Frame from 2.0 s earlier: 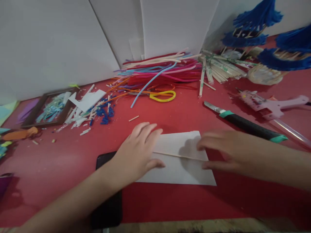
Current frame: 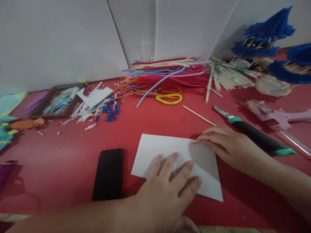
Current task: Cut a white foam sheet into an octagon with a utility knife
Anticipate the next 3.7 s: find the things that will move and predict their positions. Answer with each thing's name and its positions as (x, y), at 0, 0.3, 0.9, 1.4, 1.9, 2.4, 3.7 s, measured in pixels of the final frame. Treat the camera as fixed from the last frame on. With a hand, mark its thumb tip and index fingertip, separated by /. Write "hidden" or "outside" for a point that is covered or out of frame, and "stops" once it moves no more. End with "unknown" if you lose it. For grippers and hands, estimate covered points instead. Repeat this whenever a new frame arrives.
short wooden stick: (196, 142) (208, 159) (186, 156) (184, 152) (185, 152) stops
left hand: outside/(197, 181) (171, 190)/(186, 189) (189, 183)/(191, 176) (187, 180)/(190, 173) stops
right hand: (204, 140)/(196, 143) (209, 157)/(210, 164) (196, 155)/(187, 161) (194, 153)/(187, 161) (196, 153)/(188, 160) (193, 153)/(192, 162) (198, 154)/(196, 161)

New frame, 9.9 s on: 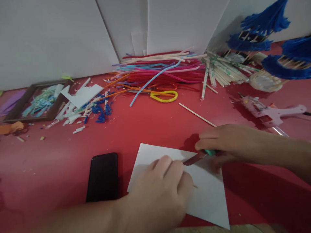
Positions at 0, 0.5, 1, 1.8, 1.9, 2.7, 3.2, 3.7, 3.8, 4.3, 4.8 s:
white foam sheet: (180, 183) (175, 182) stops
black and green utility knife: (224, 150) (226, 131) stops
short wooden stick: (175, 154) (169, 152) (169, 148) (197, 154) (198, 154) (188, 161) (186, 157) (186, 156) stops
left hand: (174, 176)/(179, 183) (151, 154)/(159, 156) (155, 150)/(159, 154) (197, 157)/(185, 141) (197, 158)/(183, 140) (195, 186)/(193, 177) (195, 187)/(192, 172) (193, 186)/(191, 174) (195, 186)/(192, 174) (199, 189)/(192, 173) (201, 190)/(192, 173)
right hand: (204, 158)/(205, 155) (203, 139)/(202, 129) (209, 132)/(201, 128) (203, 152)/(204, 140) (204, 152)/(205, 139) (201, 157)/(190, 160) (203, 161)/(186, 160) (203, 157)/(189, 157) (202, 153)/(191, 154) (200, 149)/(196, 156) (201, 149)/(196, 155)

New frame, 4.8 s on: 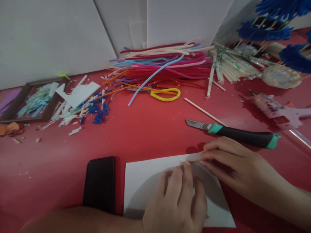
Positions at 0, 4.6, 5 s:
black and green utility knife: (233, 133) (258, 133) (237, 141)
short wooden stick: (191, 162) (191, 162) (185, 156)
left hand: (205, 200)/(195, 180) (200, 191)/(192, 176) (186, 191)/(184, 162)
right hand: (207, 156)/(201, 161) (258, 136)/(228, 121) (230, 141)/(216, 125)

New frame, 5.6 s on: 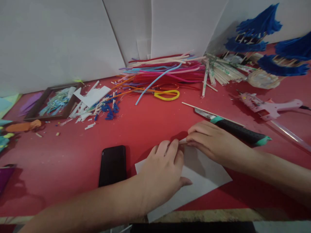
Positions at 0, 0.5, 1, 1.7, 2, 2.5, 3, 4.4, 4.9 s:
black and green utility knife: (233, 128) (233, 128) (233, 128) (233, 128) (233, 128) (233, 128) (233, 128) (232, 124) (227, 143)
short wooden stick: (184, 142) (193, 134) (187, 144) stops
left hand: (189, 182)/(180, 147) (184, 172)/(171, 139) (190, 166)/(187, 158) (191, 167)/(191, 156) (191, 166)/(192, 157) (189, 166)/(192, 157) (190, 166)/(192, 158) (190, 168)/(192, 157) (192, 168)/(191, 158)
right hand: (190, 139)/(187, 145) (196, 131)/(194, 136) (196, 140)/(192, 148) (195, 141)/(191, 149) (201, 141)/(198, 145) (200, 140)/(198, 149) (200, 140)/(198, 149) (226, 125)/(214, 121) (227, 135)/(218, 132)

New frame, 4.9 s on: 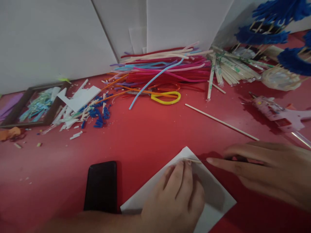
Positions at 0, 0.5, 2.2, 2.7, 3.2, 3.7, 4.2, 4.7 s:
white foam sheet: (179, 197) (179, 197) (179, 197) (179, 197) (179, 205) (177, 220) (177, 220) (176, 191)
black and green utility knife: (238, 160) (238, 159) hidden hidden hidden (310, 185) stops
short wooden stick: (192, 161) (192, 161) (192, 162) (192, 162) (196, 159) (202, 157) (226, 108) (241, 117)
left hand: (197, 193)/(195, 178) (197, 192)/(196, 178) (196, 192)/(197, 177) (197, 193)/(197, 175) (175, 169)/(179, 172) (189, 149)/(189, 149) (176, 168)/(166, 158) (173, 176)/(162, 155)
right hand: (238, 150)/(227, 144) (235, 163)/(209, 165) unknown

